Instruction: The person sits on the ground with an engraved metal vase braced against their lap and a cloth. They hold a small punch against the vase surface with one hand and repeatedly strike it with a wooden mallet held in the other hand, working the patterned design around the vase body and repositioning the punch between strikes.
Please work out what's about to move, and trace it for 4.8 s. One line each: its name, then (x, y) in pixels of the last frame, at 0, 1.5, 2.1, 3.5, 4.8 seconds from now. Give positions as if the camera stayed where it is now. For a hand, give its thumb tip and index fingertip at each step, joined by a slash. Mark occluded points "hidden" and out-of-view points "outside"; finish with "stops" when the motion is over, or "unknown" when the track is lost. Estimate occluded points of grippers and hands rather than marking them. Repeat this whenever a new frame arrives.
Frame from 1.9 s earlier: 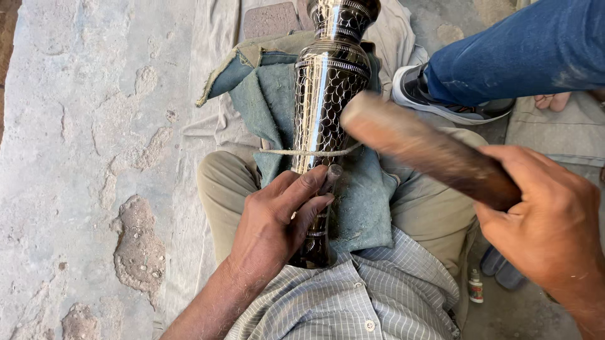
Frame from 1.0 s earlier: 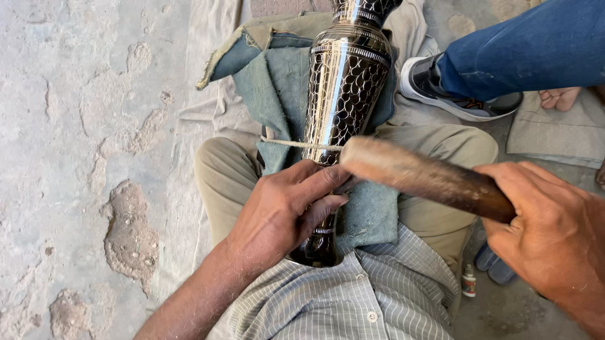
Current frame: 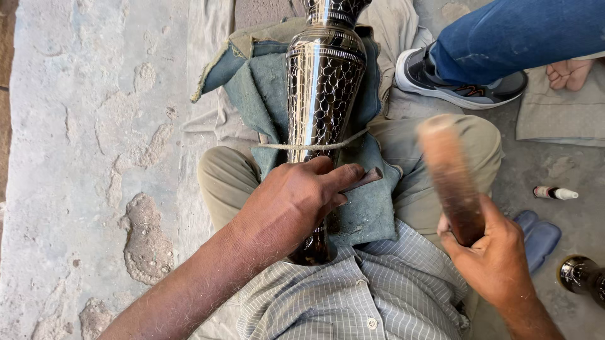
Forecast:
wooden mallet stick: (458, 194) (516, 179) (486, 184) (421, 112) (458, 93)
small metal punch: (359, 181) (360, 182) (316, 144) (333, 150) (325, 142)
left hand: (340, 202)/(363, 172) (336, 200)/(359, 174) (319, 177)/(317, 136) (333, 169)/(340, 135) (326, 169)/(331, 131)
right hand: (441, 227)/(457, 213) (450, 219)/(465, 204) (463, 232)/(465, 202) (447, 167)/(440, 118) (445, 162)/(461, 129)

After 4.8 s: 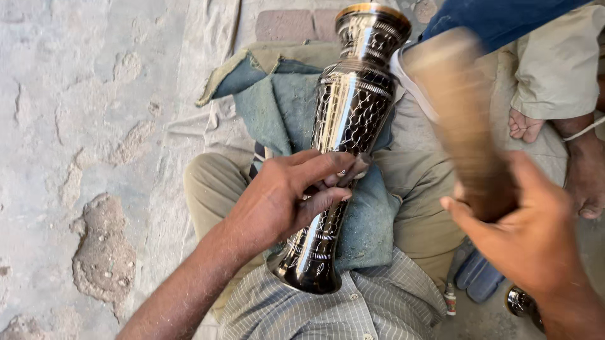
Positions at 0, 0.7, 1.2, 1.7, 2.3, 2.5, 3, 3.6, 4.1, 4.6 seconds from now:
wooden mallet stick: (470, 140) (501, 140) (441, 173) (455, 147) (464, 106) (394, 155) (441, 184) (438, 164) (453, 166) (453, 197)
small metal punch: (352, 171) (355, 175) (353, 176) (351, 172) (356, 175) (355, 177) (356, 183) (353, 172) (373, 179) (373, 174)
left hand: (350, 197)/(358, 161) (352, 200)/(361, 164) (347, 200)/(356, 165) (348, 197)/(357, 163) (348, 199)/(359, 165) (351, 201)/(363, 169) (349, 204)/(366, 171) (348, 197)/(357, 161) (367, 202)/(377, 169) (361, 198)/(377, 165)
right hand: (451, 200)/(469, 173) (486, 200)/(499, 178) (473, 210)/(470, 175) (467, 188)/(478, 151) (442, 169)/(454, 134) (446, 205)/(441, 168) (473, 216)/(481, 179) (459, 195)/(463, 168) (430, 210)/(451, 178) (431, 246)/(446, 215)

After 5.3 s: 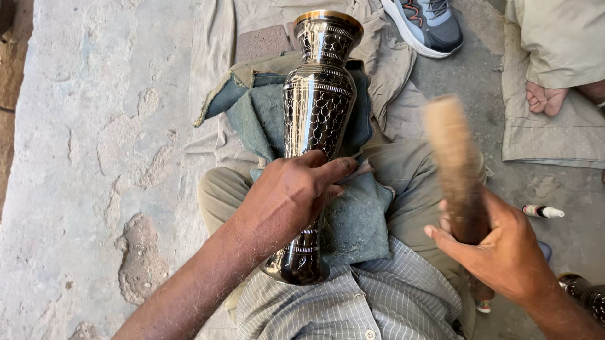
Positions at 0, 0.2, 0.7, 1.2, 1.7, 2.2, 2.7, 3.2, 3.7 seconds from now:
wooden mallet stick: (461, 189) (473, 189) (439, 202) (477, 184) (454, 184) (443, 202) (469, 200) (473, 205) (459, 211)
small metal punch: (354, 170) (355, 172) (354, 172) (352, 171) (351, 173) (351, 179) (354, 179) (356, 183) (355, 186)
left hand: (339, 191)/(355, 161) (338, 192)/(353, 164) (334, 194)/(351, 166) (334, 191)/(354, 160) (333, 192)/(358, 162) (342, 195)/(357, 166) (342, 198)/(360, 166) (344, 200)/(366, 169) (341, 203)/(362, 173)
right hand: (434, 229)/(449, 204) (438, 222)/(451, 201) (437, 249)/(444, 214) (444, 221)/(461, 203) (442, 236)/(457, 210) (445, 244)/(461, 227) (453, 242)/(466, 217) (454, 254)/(464, 230) (446, 252)/(468, 230)

